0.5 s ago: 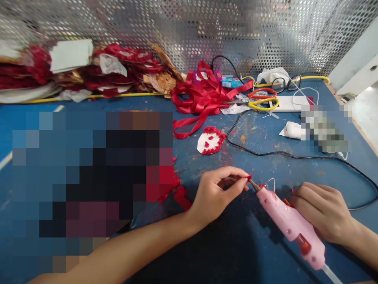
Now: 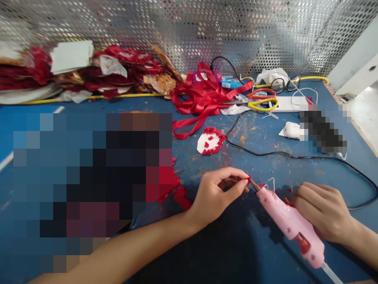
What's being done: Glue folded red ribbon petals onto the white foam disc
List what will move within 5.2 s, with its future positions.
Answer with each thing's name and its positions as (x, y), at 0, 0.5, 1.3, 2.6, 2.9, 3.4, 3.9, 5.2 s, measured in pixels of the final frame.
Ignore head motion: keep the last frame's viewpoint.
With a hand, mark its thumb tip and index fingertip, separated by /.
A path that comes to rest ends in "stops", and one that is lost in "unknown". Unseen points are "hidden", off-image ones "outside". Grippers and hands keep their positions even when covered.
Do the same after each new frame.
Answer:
pink hot glue gun: (289, 222) (286, 177) stops
red ribbon petal: (248, 179) (249, 185) (267, 225) (270, 218) (271, 220) (274, 217) (267, 221) (264, 220)
left hand: (247, 181)/(249, 181) (247, 190)/(247, 190) (263, 228)/(263, 226) (264, 220)/(267, 226) (264, 222)/(264, 226) (262, 221)/(265, 224) (257, 220)/(262, 225) (257, 219)/(264, 218)
right hand: (300, 204)/(298, 216) (305, 187)/(287, 169) (288, 237)/(290, 251) (280, 224)/(275, 228) (282, 226)/(276, 232) (281, 228)/(276, 216) (276, 228)/(273, 225) (273, 221)/(273, 218)

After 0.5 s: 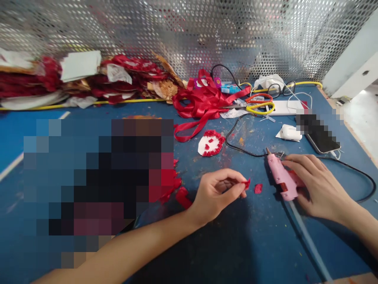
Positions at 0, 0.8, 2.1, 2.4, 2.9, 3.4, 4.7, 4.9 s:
red ribbon petal: (247, 184) (264, 221) (266, 214) (267, 215) (272, 214) (265, 217) (262, 216) (262, 216)
left hand: (246, 189)/(245, 188) (260, 224)/(260, 222) (261, 216)/(264, 221) (261, 217)/(262, 221) (260, 217)/(263, 220) (255, 216)/(259, 221) (255, 216)/(261, 214) (255, 216)/(261, 216)
right hand: (300, 186)/(283, 169) (284, 230)/(285, 243) (276, 219)/(271, 223) (277, 220)/(272, 226) (278, 226)/(274, 214) (273, 224)/(270, 221) (270, 218)/(269, 214) (269, 221)/(268, 216)

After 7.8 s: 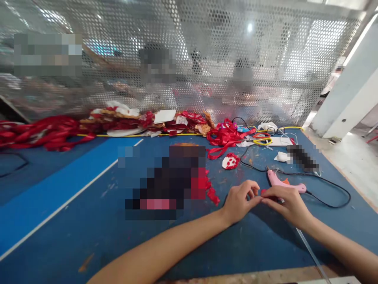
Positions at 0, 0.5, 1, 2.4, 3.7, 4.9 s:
left hand: (264, 197)/(257, 191) (266, 207)/(263, 203) (263, 206)/(258, 204) (261, 219)/(254, 207) (260, 178)/(254, 181) (261, 175)/(257, 177)
right hand: (262, 199)/(260, 201) (266, 208)/(268, 211) (262, 206)/(264, 210) (261, 222)/(263, 222) (264, 184)/(260, 187) (256, 175)/(256, 179)

